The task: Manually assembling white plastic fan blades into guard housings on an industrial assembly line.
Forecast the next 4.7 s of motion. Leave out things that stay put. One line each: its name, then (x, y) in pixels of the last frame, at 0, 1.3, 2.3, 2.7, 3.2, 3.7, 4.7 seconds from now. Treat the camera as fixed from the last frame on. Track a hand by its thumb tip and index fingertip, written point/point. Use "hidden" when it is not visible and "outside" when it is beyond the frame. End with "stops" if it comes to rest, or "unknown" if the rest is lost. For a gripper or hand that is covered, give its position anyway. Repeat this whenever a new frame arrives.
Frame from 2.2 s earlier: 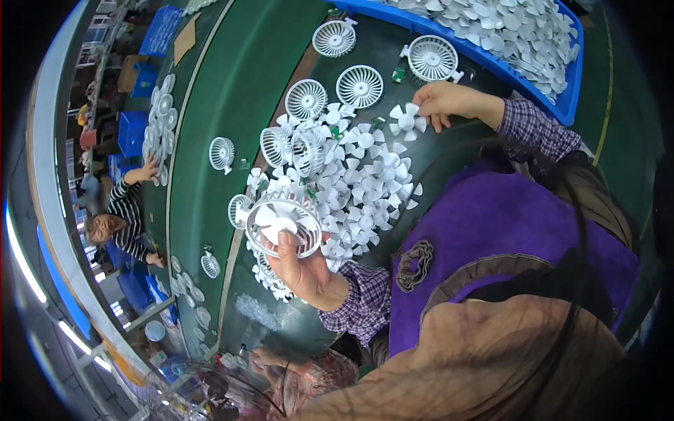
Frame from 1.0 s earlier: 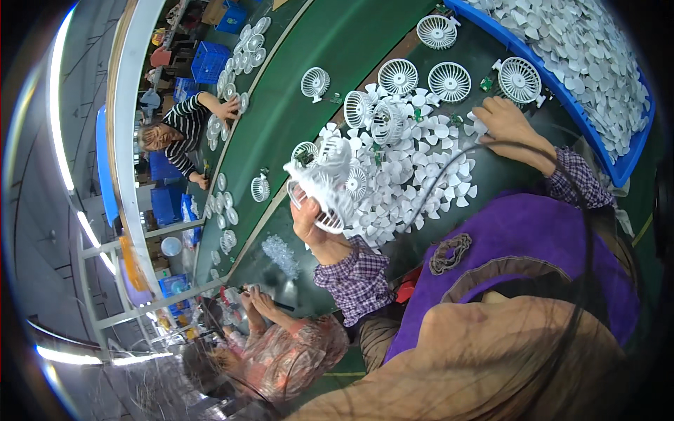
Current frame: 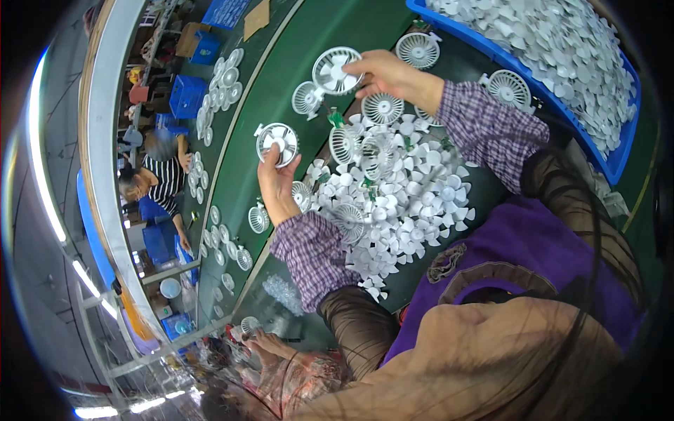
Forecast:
white fan guard housing: (278, 144) (314, 110) stops
white fan guard housing: (338, 71) (365, 31) (365, 31) (365, 31) hidden hidden hidden
white fan guard housing: (306, 98) (297, 81) (408, 181) (407, 175) (407, 193) (386, 198) (319, 114)
white fan guard housing: (258, 219) (258, 219) (258, 219) (258, 219) (258, 219) (258, 219) (263, 159)
white fan blade: (476, 143) (476, 143) (446, 170) (412, 170) (407, 188) (386, 193) (321, 113)
left hand: (274, 146)/(275, 140) (294, 98)/(296, 98) (408, 196)/(396, 167) (417, 175)/(402, 159) (413, 185)/(394, 169) (390, 187)/(371, 174) (264, 172)/(266, 171)
right hand: (346, 68)/(345, 71) (455, 106)/(450, 99) (463, 176)/(452, 156) (428, 177)/(414, 159) (424, 180)/(405, 153) (401, 182)/(396, 165) (349, 114)/(344, 113)

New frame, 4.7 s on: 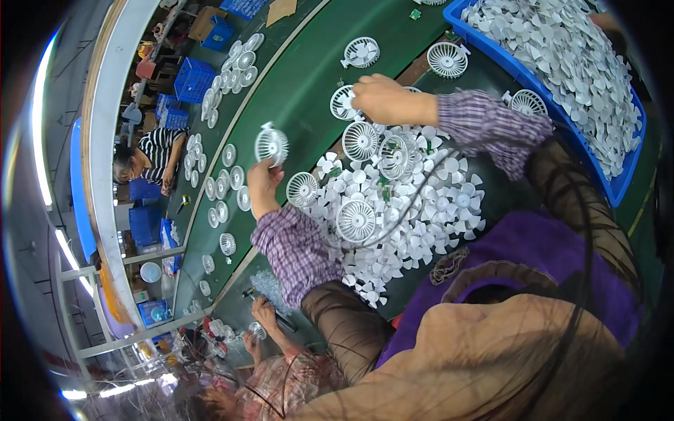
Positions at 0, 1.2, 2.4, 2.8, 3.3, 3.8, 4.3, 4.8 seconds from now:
white fan guard housing: (345, 102) (367, 63) stops
white fan guard housing: (271, 145) (334, 231) (371, 206) (365, 211) (325, 90) stops
white fan guard housing: (302, 189) (302, 189) (302, 189) (302, 189) (300, 190) (276, 232) (312, 257) (312, 225)
white fan guard housing: (396, 156) (459, 150) (455, 168) stops
white fan blade: (347, 102) (366, 64) stops
white fan blade: hidden hidden (369, 204) (365, 209) (325, 89) stops
left hand: (270, 159)/(271, 158) (334, 230)/(332, 218) (374, 190)/(362, 179) (372, 198)/(363, 185) (290, 189)/(284, 192) (280, 243)/(276, 230) (299, 254)/(301, 240) (324, 235)/(306, 213)
right hand: (370, 110)/(364, 108) (442, 128)/(434, 124) (389, 186)/(371, 166) (379, 188)/(370, 170) (349, 125)/(340, 126) (338, 159)/(331, 157) (335, 157)/(329, 159) (337, 133)/(330, 124)

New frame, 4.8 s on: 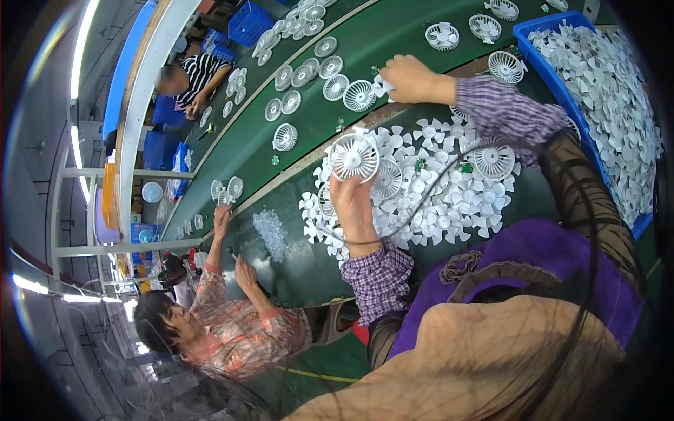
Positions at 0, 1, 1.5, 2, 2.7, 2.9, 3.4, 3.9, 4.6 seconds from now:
white fan guard housing: (354, 158) (404, 149) (418, 1) (418, 1) (418, 1) (418, 1) (418, 1) (418, 1) hidden
white fan guard housing: (359, 95) (359, 95) (359, 95) (401, 43) (361, 160) (362, 160) (392, 128) (456, 113) (460, 32)
white fan blade: (382, 86) (405, 151) (413, 27) hidden hidden hidden hidden hidden hidden
white fan blade: hidden hidden hidden (436, 108) (436, 108) (428, 107) (420, 87) (444, 117) (451, 39)
left hand: (356, 179)/(344, 154) (406, 157)/(389, 141) (369, 86)/(359, 87) (359, 84)/(360, 83) (352, 179)/(351, 167) (357, 178)/(355, 168) (386, 165)/(376, 144) (404, 147)/(396, 136) (369, 108)/(371, 115)
right hand: (393, 95)/(389, 86) (414, 157)/(404, 134) (440, 35)/(441, 23) (439, 122)/(436, 118) (437, 91)/(429, 91) (432, 101)/(422, 99) (426, 113)/(416, 100) (417, 149)/(407, 129) (441, 54)/(448, 56)

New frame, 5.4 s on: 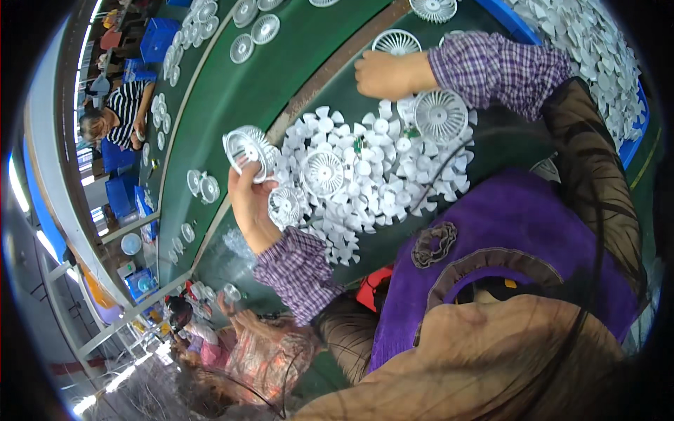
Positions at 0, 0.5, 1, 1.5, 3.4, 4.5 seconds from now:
white fan guard housing: (249, 153) (278, 236) (287, 190) (301, 190) (329, 38) (329, 38)
white fan guard housing: (285, 205) (285, 205) (285, 205) (285, 205) (281, 202) (316, 159)
white fan blade: hidden (356, 97) (363, 98) (352, 99) (346, 21) (346, 21)
white fan blade: hidden hidden hidden hidden (303, 131) (315, 154)
left hand: (253, 161)/(254, 153) (294, 216)/(290, 199) (308, 169)/(300, 155) (319, 170)/(306, 151) (277, 208)/(279, 208) (336, 167)/(316, 143)
right hand: (385, 91)/(379, 87) (382, 90)/(375, 91) (371, 93)/(359, 88) (371, 96)/(357, 87) (334, 128)/(328, 126) (344, 158)/(324, 151)

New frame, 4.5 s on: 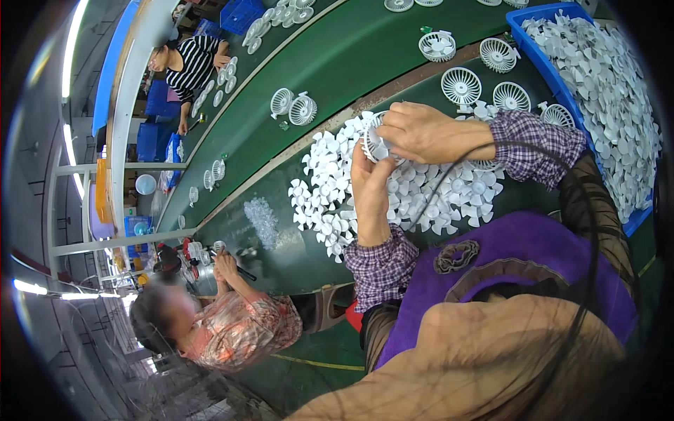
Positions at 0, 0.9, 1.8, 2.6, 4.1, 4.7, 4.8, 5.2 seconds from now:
white fan guard housing: (379, 139) (382, 73) (473, 4) (473, 4) (473, 4) (473, 4) (473, 4) hidden
white fan guard housing: (302, 109) (302, 109) (302, 109) (329, 93) (424, 133) (425, 26) stops
white fan guard housing: (281, 102) (281, 102) (281, 102) (281, 102) (281, 102) (281, 102) (281, 102) (362, 45)
white fan blade: (379, 135) (382, 72) (473, 3) (473, 3) (473, 3) (473, 3) (473, 3) hidden
white fan blade: hidden hidden (401, 110) (415, 99) (403, 137) (426, 25) stops
left hand: (390, 156)/(379, 131) (343, 229)/(344, 224) (325, 198)/(329, 198) (329, 114)/(332, 100) (394, 148)/(383, 132) (360, 61)/(355, 63) (363, 53)/(357, 56) (345, 72)/(345, 76)
right hand: (399, 150)/(387, 136) (400, 69)/(400, 64) (403, 104)/(406, 99) (424, 104)/(417, 95) (404, 147)/(392, 125) (451, 47)/(451, 44) (469, 46)/(468, 44) (473, 67)/(471, 63)

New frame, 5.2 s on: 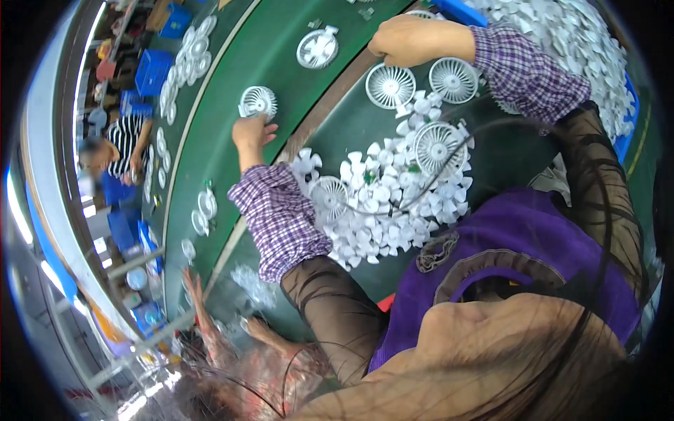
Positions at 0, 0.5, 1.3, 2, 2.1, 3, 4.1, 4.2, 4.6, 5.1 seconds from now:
white fan guard housing: (258, 103) (254, 247) (285, 261) (312, 229) (313, 230) (308, 52) stops
white fan guard housing: (329, 198) (329, 198) (329, 198) (329, 198) (329, 198) (329, 198) (300, 230) (300, 235) (302, 233) (324, 208)
white fan blade: hidden hidden (342, 120) (312, 206) (312, 208) (308, 51) stops
white fan blade: hidden hidden (377, 139) (377, 139) (377, 139) (377, 139) (356, 124) (350, 129) (353, 129) (325, 206)
left hand: (261, 117)/(264, 120) (263, 242)/(262, 231) (298, 229)/(295, 217) (332, 185)/(316, 172) (330, 185)/(315, 173) (310, 205)/(299, 208) (291, 234)/(292, 217) (292, 233)/(294, 217) (298, 229)/(295, 216) (339, 213)/(314, 193)
right hand: (393, 60)/(388, 55) (360, 154)/(351, 151) (356, 106)/(342, 108) (341, 187)/(323, 179) (342, 186)/(322, 177) (353, 101)/(345, 92) (356, 125)/(348, 119) (356, 128)/(348, 122) (367, 125)/(352, 125) (346, 205)/(331, 199)

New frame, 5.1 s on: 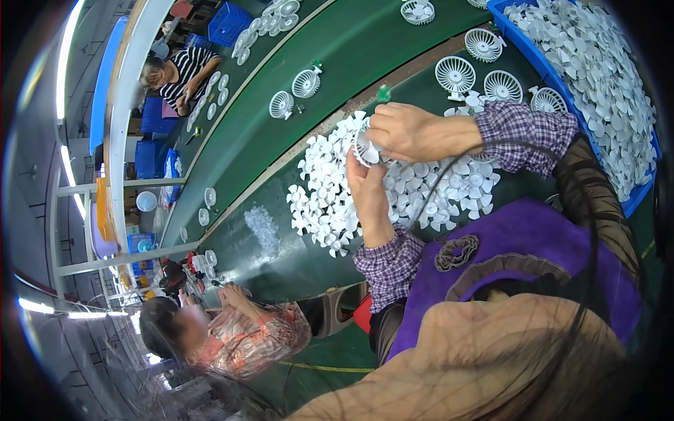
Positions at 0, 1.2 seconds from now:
white fan guard housing: (371, 145) (409, 9)
left hand: (379, 161)/(363, 138) (294, 125)/(280, 112)
right hand: (389, 153)/(379, 140) (419, 104)/(419, 95)

